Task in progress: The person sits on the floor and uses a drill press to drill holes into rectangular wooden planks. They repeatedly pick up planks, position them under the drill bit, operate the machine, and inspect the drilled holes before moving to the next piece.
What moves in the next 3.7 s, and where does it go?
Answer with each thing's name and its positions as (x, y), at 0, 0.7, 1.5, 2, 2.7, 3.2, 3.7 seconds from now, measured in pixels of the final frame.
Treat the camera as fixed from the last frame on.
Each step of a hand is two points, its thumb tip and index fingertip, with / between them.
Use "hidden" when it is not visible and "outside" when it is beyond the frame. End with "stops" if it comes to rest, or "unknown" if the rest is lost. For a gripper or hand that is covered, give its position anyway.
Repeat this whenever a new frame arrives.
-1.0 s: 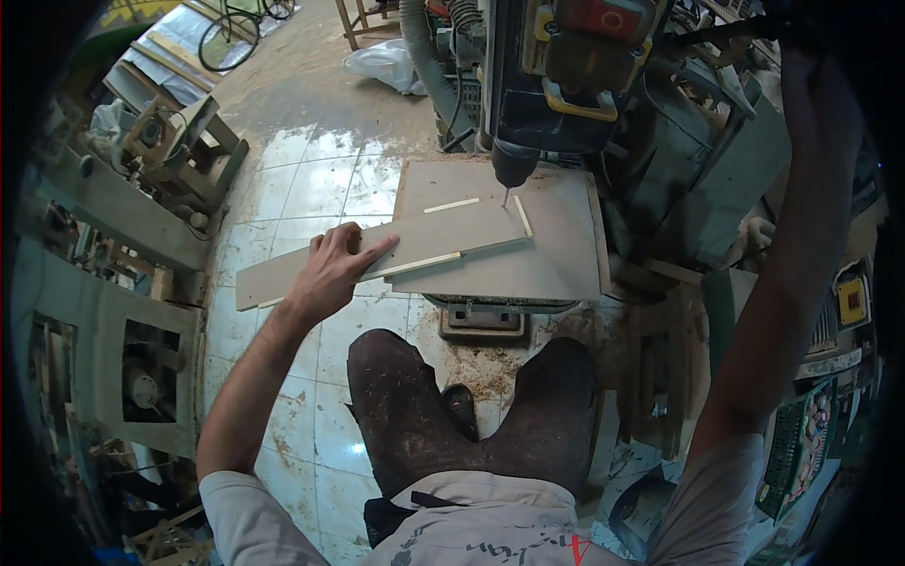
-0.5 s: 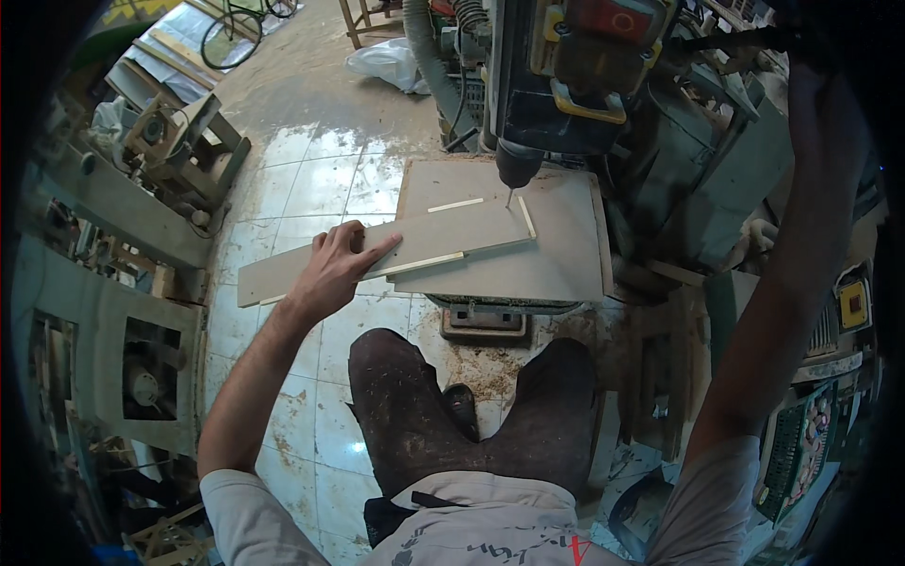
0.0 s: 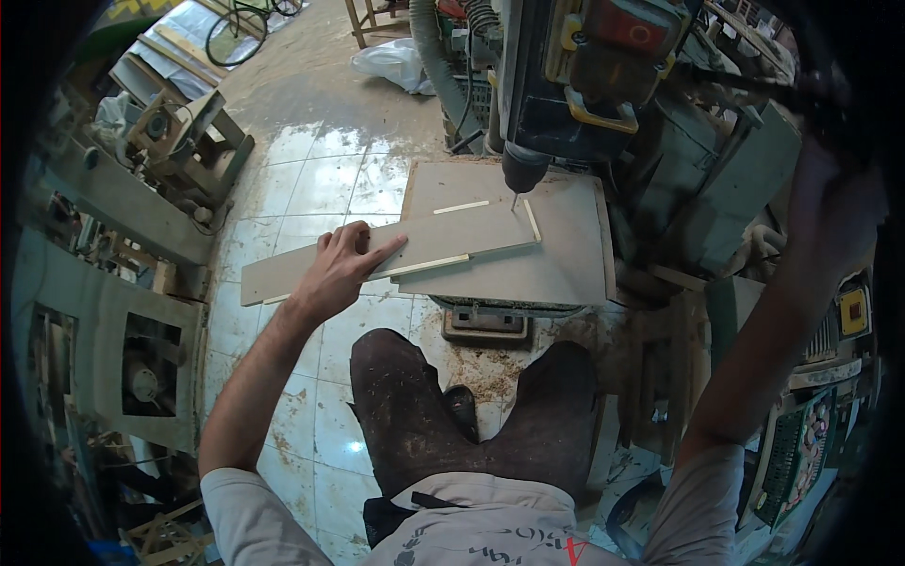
long wooden plank with pale edge strips: (393, 252) (396, 252) (412, 290) (441, 302) (535, 264) (524, 228) (542, 233)
black drill press feed lever: (806, 99) (739, 252) hidden hidden hidden hidden (774, 10)
left hand: (357, 265)/(403, 242) (354, 265)/(397, 243) (379, 331)/(415, 277) (434, 360)/(434, 294) (475, 259)/(479, 208) (482, 240)/(478, 191) (491, 243)/(486, 200)

